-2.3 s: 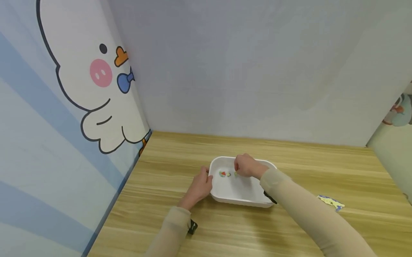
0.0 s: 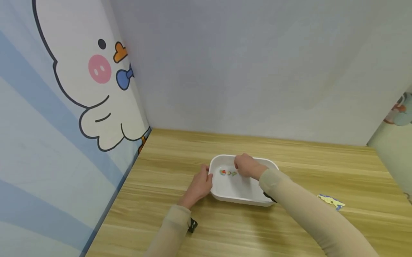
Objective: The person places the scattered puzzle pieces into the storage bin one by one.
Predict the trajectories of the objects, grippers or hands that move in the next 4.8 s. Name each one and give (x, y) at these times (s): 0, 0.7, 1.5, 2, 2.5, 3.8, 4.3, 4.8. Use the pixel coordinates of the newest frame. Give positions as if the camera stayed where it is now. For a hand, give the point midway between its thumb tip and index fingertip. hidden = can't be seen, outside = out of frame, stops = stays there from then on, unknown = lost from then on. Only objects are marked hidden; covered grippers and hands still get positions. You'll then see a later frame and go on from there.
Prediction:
right hand: (234, 166) (238, 165) (257, 163) (273, 163) (282, 172) (283, 198) (283, 198) (283, 194)

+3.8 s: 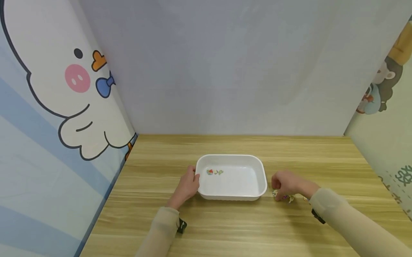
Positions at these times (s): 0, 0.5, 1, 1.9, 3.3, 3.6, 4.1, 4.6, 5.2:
pale yellow puzzle piece: (276, 193) (275, 193) (274, 190) (277, 184) (265, 161) (258, 159) (248, 159) (241, 163) (233, 168)
right hand: (268, 190) (269, 190) (268, 186) (270, 178) (261, 157) (254, 157) (244, 155) (238, 160) (230, 165)

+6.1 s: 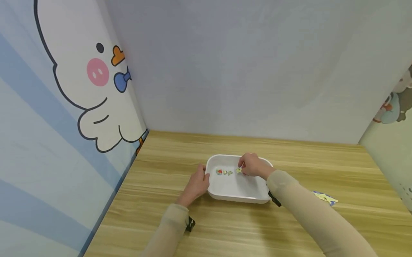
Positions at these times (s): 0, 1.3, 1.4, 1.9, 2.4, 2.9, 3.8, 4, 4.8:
right hand: (236, 167) (236, 169) (236, 169) (236, 169) (237, 169) (243, 162) (268, 159) (274, 162) (290, 184)

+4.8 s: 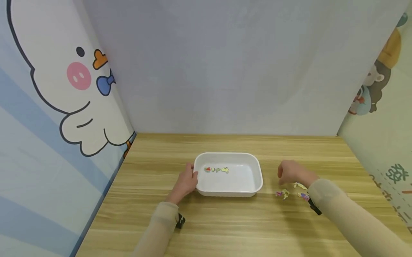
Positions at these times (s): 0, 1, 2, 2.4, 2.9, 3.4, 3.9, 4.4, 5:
yellow puzzle piece with blue tip: (285, 193) (285, 193) (282, 191) (281, 186) (274, 173) (258, 164) (243, 167) (236, 169) (235, 171)
right hand: (273, 178) (278, 190) (277, 185) (275, 179) (268, 167) (252, 157) (238, 160) (233, 163) (231, 163)

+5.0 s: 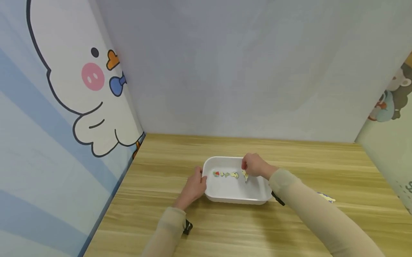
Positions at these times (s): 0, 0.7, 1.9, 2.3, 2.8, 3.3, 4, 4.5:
right hand: (241, 168) (241, 171) (241, 168) (245, 165) (256, 161) (271, 167) (282, 190) (282, 196)

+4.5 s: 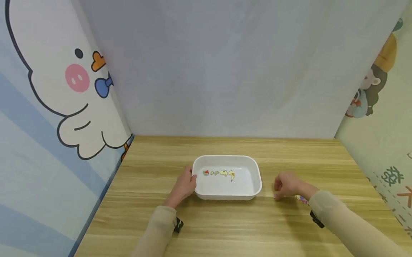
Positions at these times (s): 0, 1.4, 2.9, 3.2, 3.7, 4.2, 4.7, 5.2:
small pink-purple puzzle piece: (277, 196) (274, 195) (261, 171) (256, 168) (248, 168) (242, 171) (240, 173) (237, 174)
right hand: (269, 191) (268, 192) (255, 167) (250, 166) (240, 164) (236, 165) (233, 168) (232, 170)

